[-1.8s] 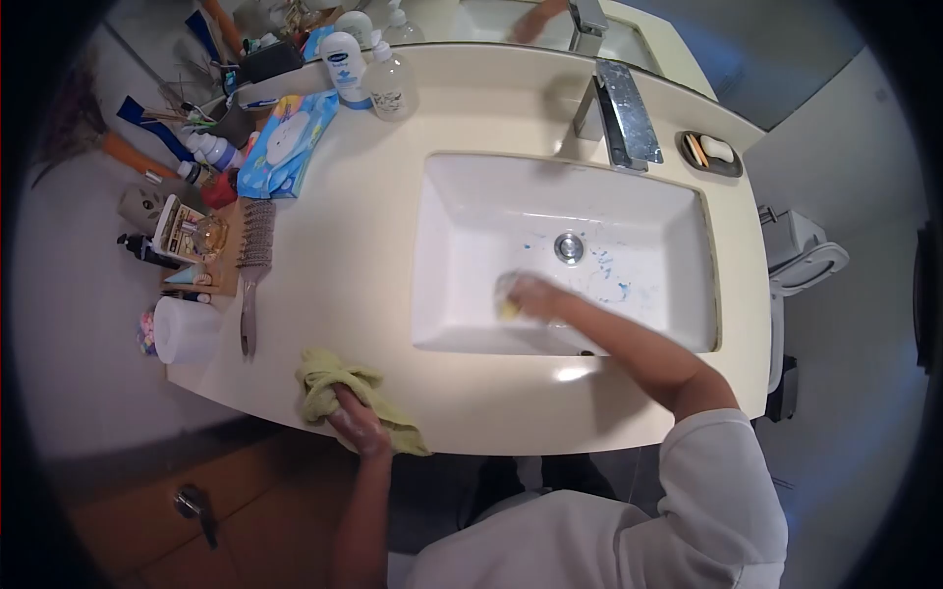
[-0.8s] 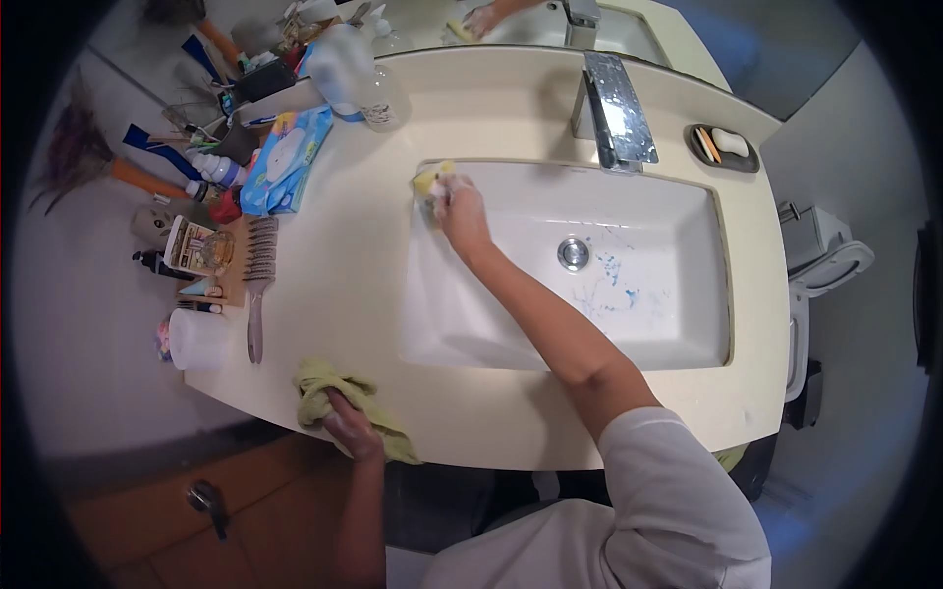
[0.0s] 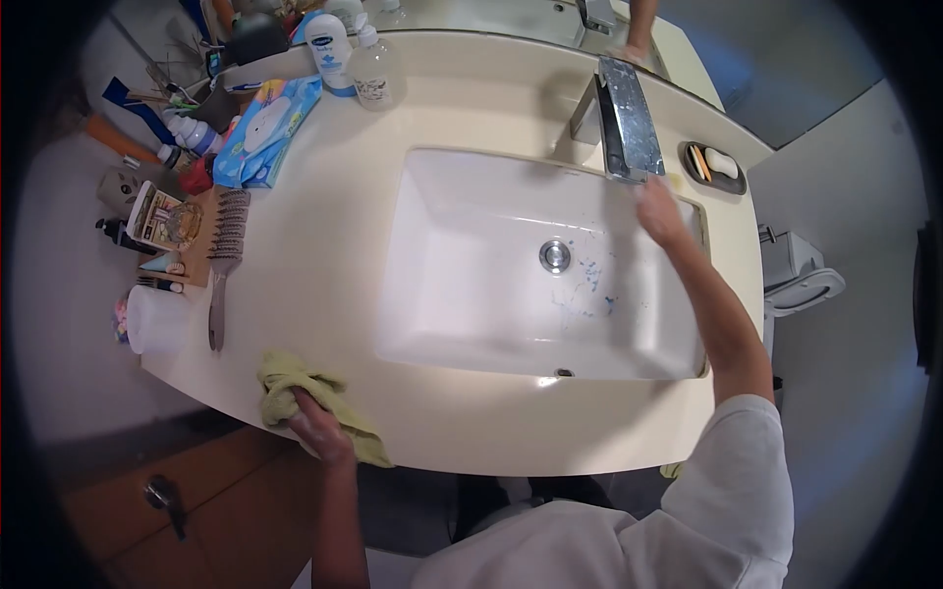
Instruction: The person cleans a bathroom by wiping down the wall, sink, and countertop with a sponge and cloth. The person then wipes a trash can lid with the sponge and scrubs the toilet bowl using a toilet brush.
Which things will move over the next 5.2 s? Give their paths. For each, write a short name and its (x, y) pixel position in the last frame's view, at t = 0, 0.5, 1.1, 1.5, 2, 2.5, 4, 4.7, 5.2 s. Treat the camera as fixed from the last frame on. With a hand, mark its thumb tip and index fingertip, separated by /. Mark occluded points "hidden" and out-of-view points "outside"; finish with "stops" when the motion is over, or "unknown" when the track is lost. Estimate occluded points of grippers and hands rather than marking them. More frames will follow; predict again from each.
yellow and green sponge: (667, 184) (683, 203) (699, 225) (695, 222) (711, 221) (704, 245) (516, 359) (405, 324) (438, 170)
left hand: (302, 390)/(283, 376) (307, 396)/(286, 379) (313, 401)/(289, 380) (324, 402)/(287, 382) (325, 408)/(291, 386) (328, 416)/(292, 388) (297, 386)/(288, 370) (295, 384)/(313, 378) (299, 387)/(298, 370)
right hand: (633, 199)/(628, 189) (595, 177)/(582, 162) (694, 249)/(700, 235) (686, 251)/(688, 234) (688, 237)/(686, 221) (705, 257)/(701, 241) (549, 366)/(527, 364) (406, 319)/(407, 303) (433, 170)/(435, 166)

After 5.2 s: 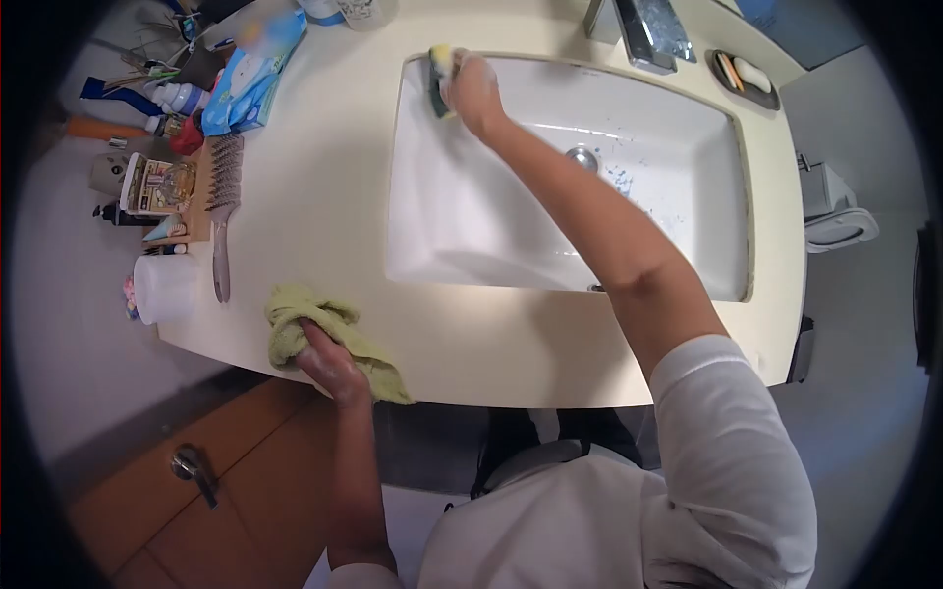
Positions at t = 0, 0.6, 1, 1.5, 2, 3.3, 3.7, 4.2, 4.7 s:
yellow and green sponge: (441, 78) (654, 143) (524, 94) (437, 72) (447, 89) (612, 143) (519, 136) (443, 154) (410, 124)
left hand: (305, 325)/(304, 308) (320, 327)/(299, 312) (330, 336)/(315, 323) (324, 325)/(312, 317) (326, 336)/(300, 316) (302, 318)/(321, 315) (309, 320)/(320, 316) (306, 316)/(317, 311) (304, 313)/(326, 314)
right hand: (435, 78)/(437, 74) (657, 158)/(647, 146) (539, 122)/(534, 111) (448, 100)/(446, 89) (453, 104)/(452, 90) (616, 141)/(608, 140) (524, 142)/(523, 133) (450, 157)/(454, 152) (417, 127)/(411, 126)

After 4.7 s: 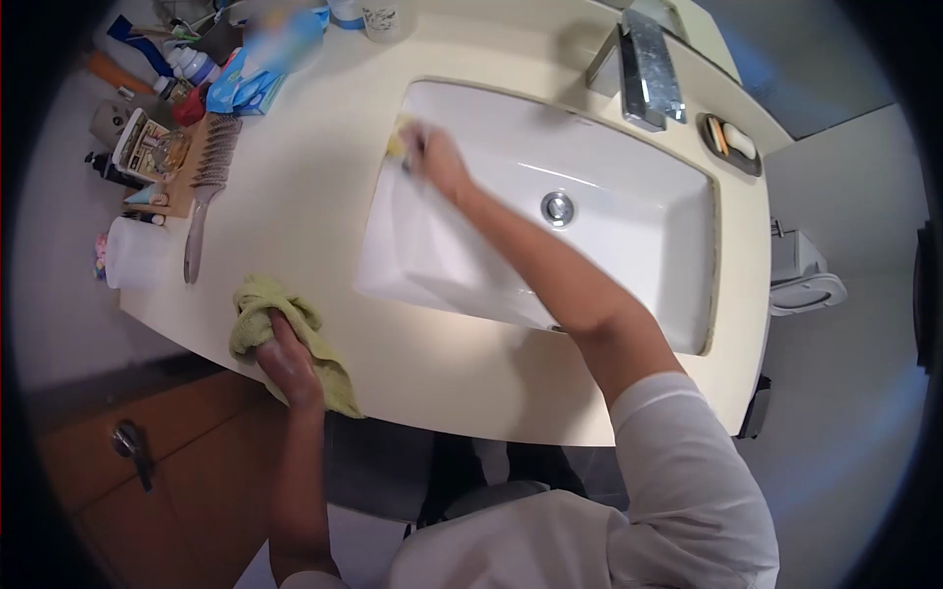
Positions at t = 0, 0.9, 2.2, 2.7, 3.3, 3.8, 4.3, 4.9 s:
yellow and green sponge: (404, 143) (395, 169) (489, 255) (445, 146) (437, 95) (694, 192) (655, 205) (564, 290)
left hand: (269, 309)/(289, 315) (278, 303)/(287, 309) (272, 304)/(297, 319) (276, 306)/(292, 314) (279, 314)/(277, 309) (289, 320)/(275, 302) (288, 321)/(272, 304) (274, 310)/(280, 308)
right hand: (410, 146)/(404, 145) (400, 152)/(400, 150) (503, 272)/(500, 270) (463, 154)/(462, 155) (424, 110)/(430, 99) (678, 205)/(676, 190) (655, 203)/(652, 200) (570, 297)/(562, 291)

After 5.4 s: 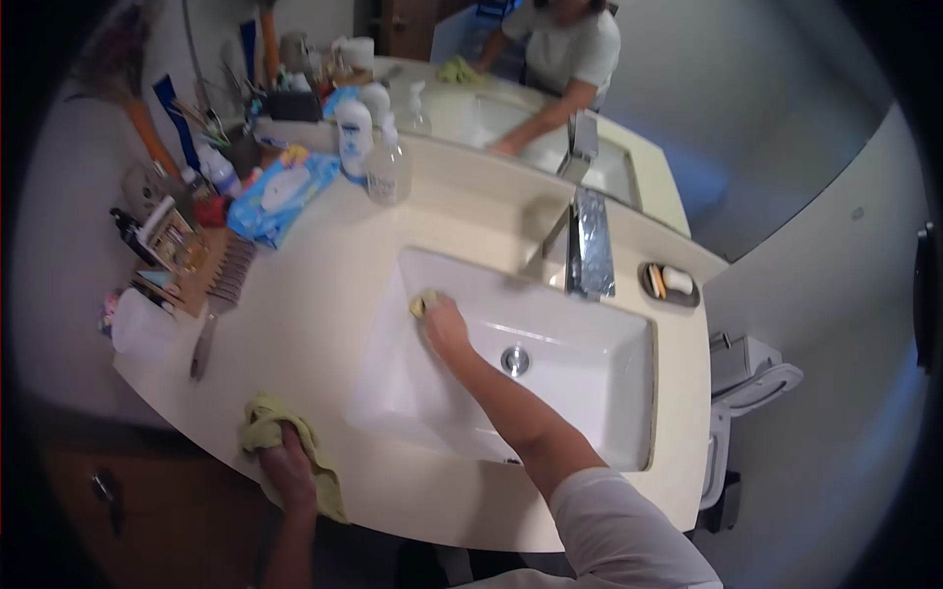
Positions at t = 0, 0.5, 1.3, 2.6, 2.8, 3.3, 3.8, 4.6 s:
yellow and green sponge: (423, 305) (443, 407) (408, 411) (571, 191) (586, 277) (598, 269) (589, 212) (618, 245)
right hand: (431, 310)/(432, 304) (443, 429)/(445, 424) (413, 418)/(404, 403) (572, 189)/(575, 191) (594, 267)/(592, 265) (609, 269)/(595, 256) (599, 219)/(593, 208) (617, 263)/(615, 240)

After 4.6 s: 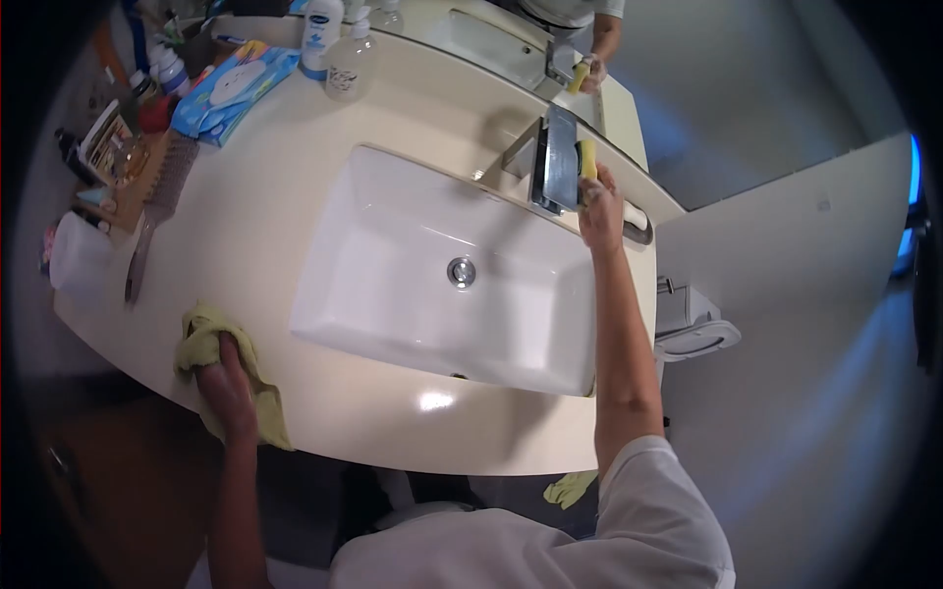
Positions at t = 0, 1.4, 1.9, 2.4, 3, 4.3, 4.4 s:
yellow and green sponge: (586, 165) (572, 175) (534, 177) (491, 175) (454, 119) (589, 219) (619, 206)
right hand: (584, 182)/(584, 160) (574, 203)/(570, 184) (556, 177)/(553, 166) (494, 175)/(496, 174) (464, 149)/(472, 145) (607, 227)/(596, 220) (637, 227)/(630, 205)

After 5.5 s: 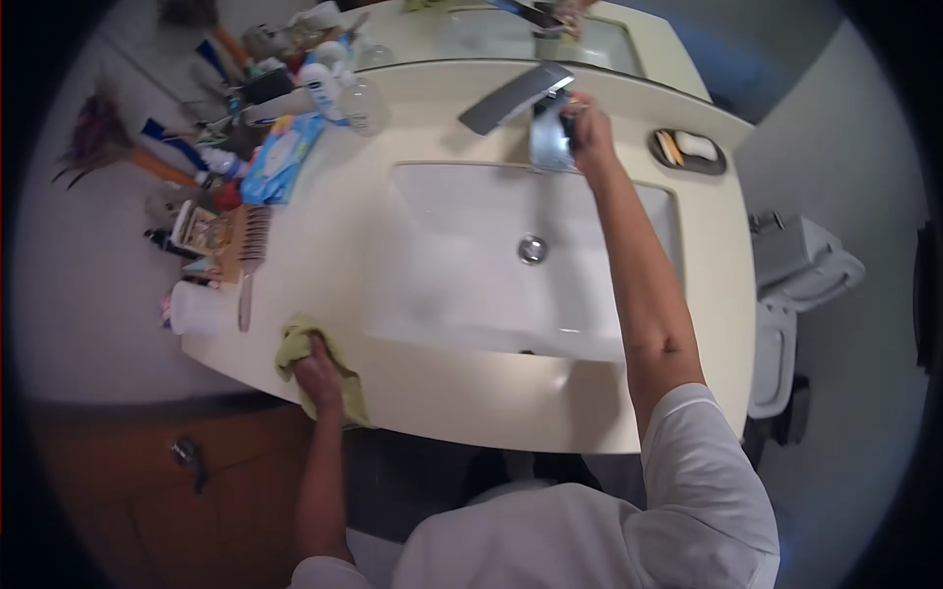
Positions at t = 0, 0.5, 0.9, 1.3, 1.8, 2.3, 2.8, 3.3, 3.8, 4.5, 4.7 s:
yellow and green sponge: (570, 124) (747, 269) (740, 241) (743, 256) (524, 405) (338, 172) (375, 396) (407, 376) (755, 314) (605, 239) (467, 236)
light green cloth: (314, 358) (318, 359) (320, 353) (316, 358) (284, 388) (264, 444) (265, 433) (304, 372) (340, 358) (313, 335) (326, 335)
left hand: (314, 340)/(310, 343) (315, 335)/(321, 346) (315, 336)/(316, 340) (315, 337)/(319, 341) (254, 379)/(259, 361) (265, 451)/(253, 433) (250, 437)/(249, 415) (290, 359)/(298, 347) (350, 351)/(342, 341) (319, 310)/(319, 310) (334, 318)/(316, 318)
right hand: (569, 102)/(566, 93) (736, 282)/(746, 255) (721, 238)/(727, 230) (737, 265)/(746, 249) (503, 440)/(528, 400) (330, 191)/(339, 160) (366, 434)/(373, 387) (389, 414)/(395, 376) (727, 312)/(756, 300) (615, 262)/(597, 238) (485, 260)/(460, 242)

